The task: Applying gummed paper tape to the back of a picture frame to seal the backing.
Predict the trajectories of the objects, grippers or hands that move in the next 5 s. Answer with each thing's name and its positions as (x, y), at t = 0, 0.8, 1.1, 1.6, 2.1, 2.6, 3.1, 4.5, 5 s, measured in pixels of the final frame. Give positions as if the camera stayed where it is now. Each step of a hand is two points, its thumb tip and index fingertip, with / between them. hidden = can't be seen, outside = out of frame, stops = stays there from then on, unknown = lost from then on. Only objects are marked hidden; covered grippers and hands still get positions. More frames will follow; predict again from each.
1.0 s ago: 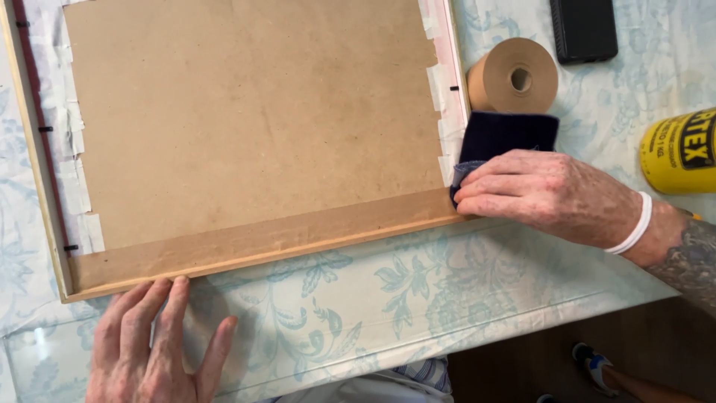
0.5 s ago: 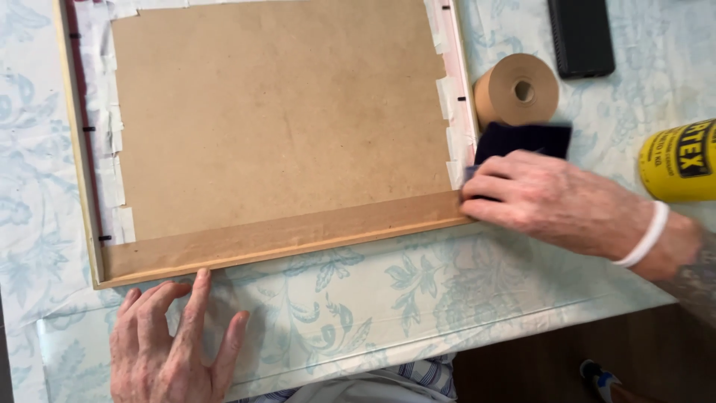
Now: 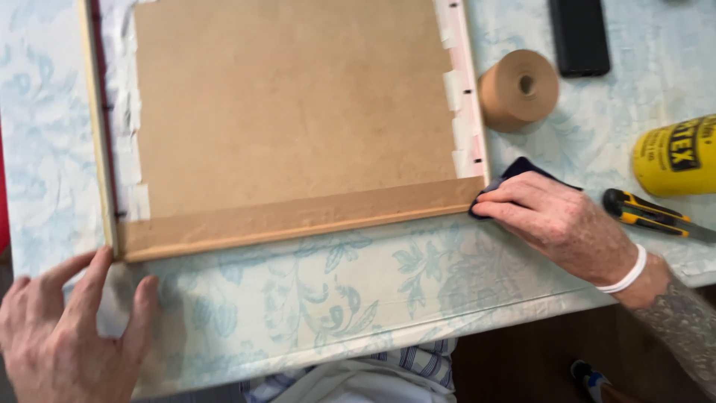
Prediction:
dark navy cloth: (517, 175) (181, 215) (175, 214) (152, 208) (134, 178) (114, 170) (269, 152) (519, 135) (449, 145)
left hand: (145, 276)/(107, 251) (89, 286)/(90, 249) (90, 288)/(83, 251) (83, 285)/(81, 251) (89, 284)/(78, 253) (116, 273)/(87, 247) (145, 270)/(103, 244) (155, 286)/(114, 258) (157, 282)/(112, 253)
right hand: (498, 213)/(476, 204) (137, 261)/(127, 260) (136, 264)/(125, 262) (106, 270)/(89, 263) (151, 247)/(108, 244) (85, 250)/(83, 249) (259, 218)/(258, 226) (509, 185)/(487, 197) (427, 204)/(413, 203)

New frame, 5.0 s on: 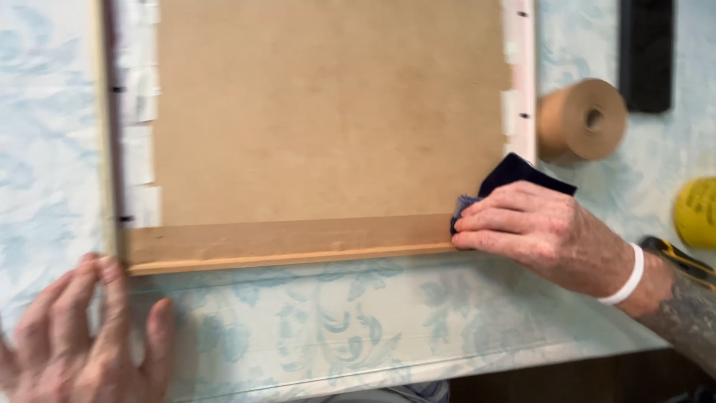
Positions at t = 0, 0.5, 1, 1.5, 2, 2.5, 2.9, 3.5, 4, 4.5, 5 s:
dark navy cloth: (506, 181) (307, 177) (105, 176) (205, 177) (588, 195) (577, 236) (454, 242) (245, 227) (137, 197) (272, 167) (651, 212)
left hand: (161, 295)/(112, 258) (165, 290)/(102, 252) (135, 295)/(85, 255) (160, 293)/(105, 255) (176, 298)/(119, 255) (156, 300)/(117, 263) (136, 318)/(120, 270) (115, 316)/(80, 276) (156, 315)/(118, 287) (157, 306)/(129, 284) (161, 298)/(152, 280)
right hand: (474, 242)/(455, 237) (292, 252)/(281, 246) (95, 265)/(96, 261) (162, 270)/(180, 266) (532, 237)/(518, 242) (549, 263)/(534, 249) (440, 265)/(419, 260) (205, 279)/(165, 279) (128, 293)/(103, 281) (219, 270)/(229, 264) (586, 249)/(566, 238)

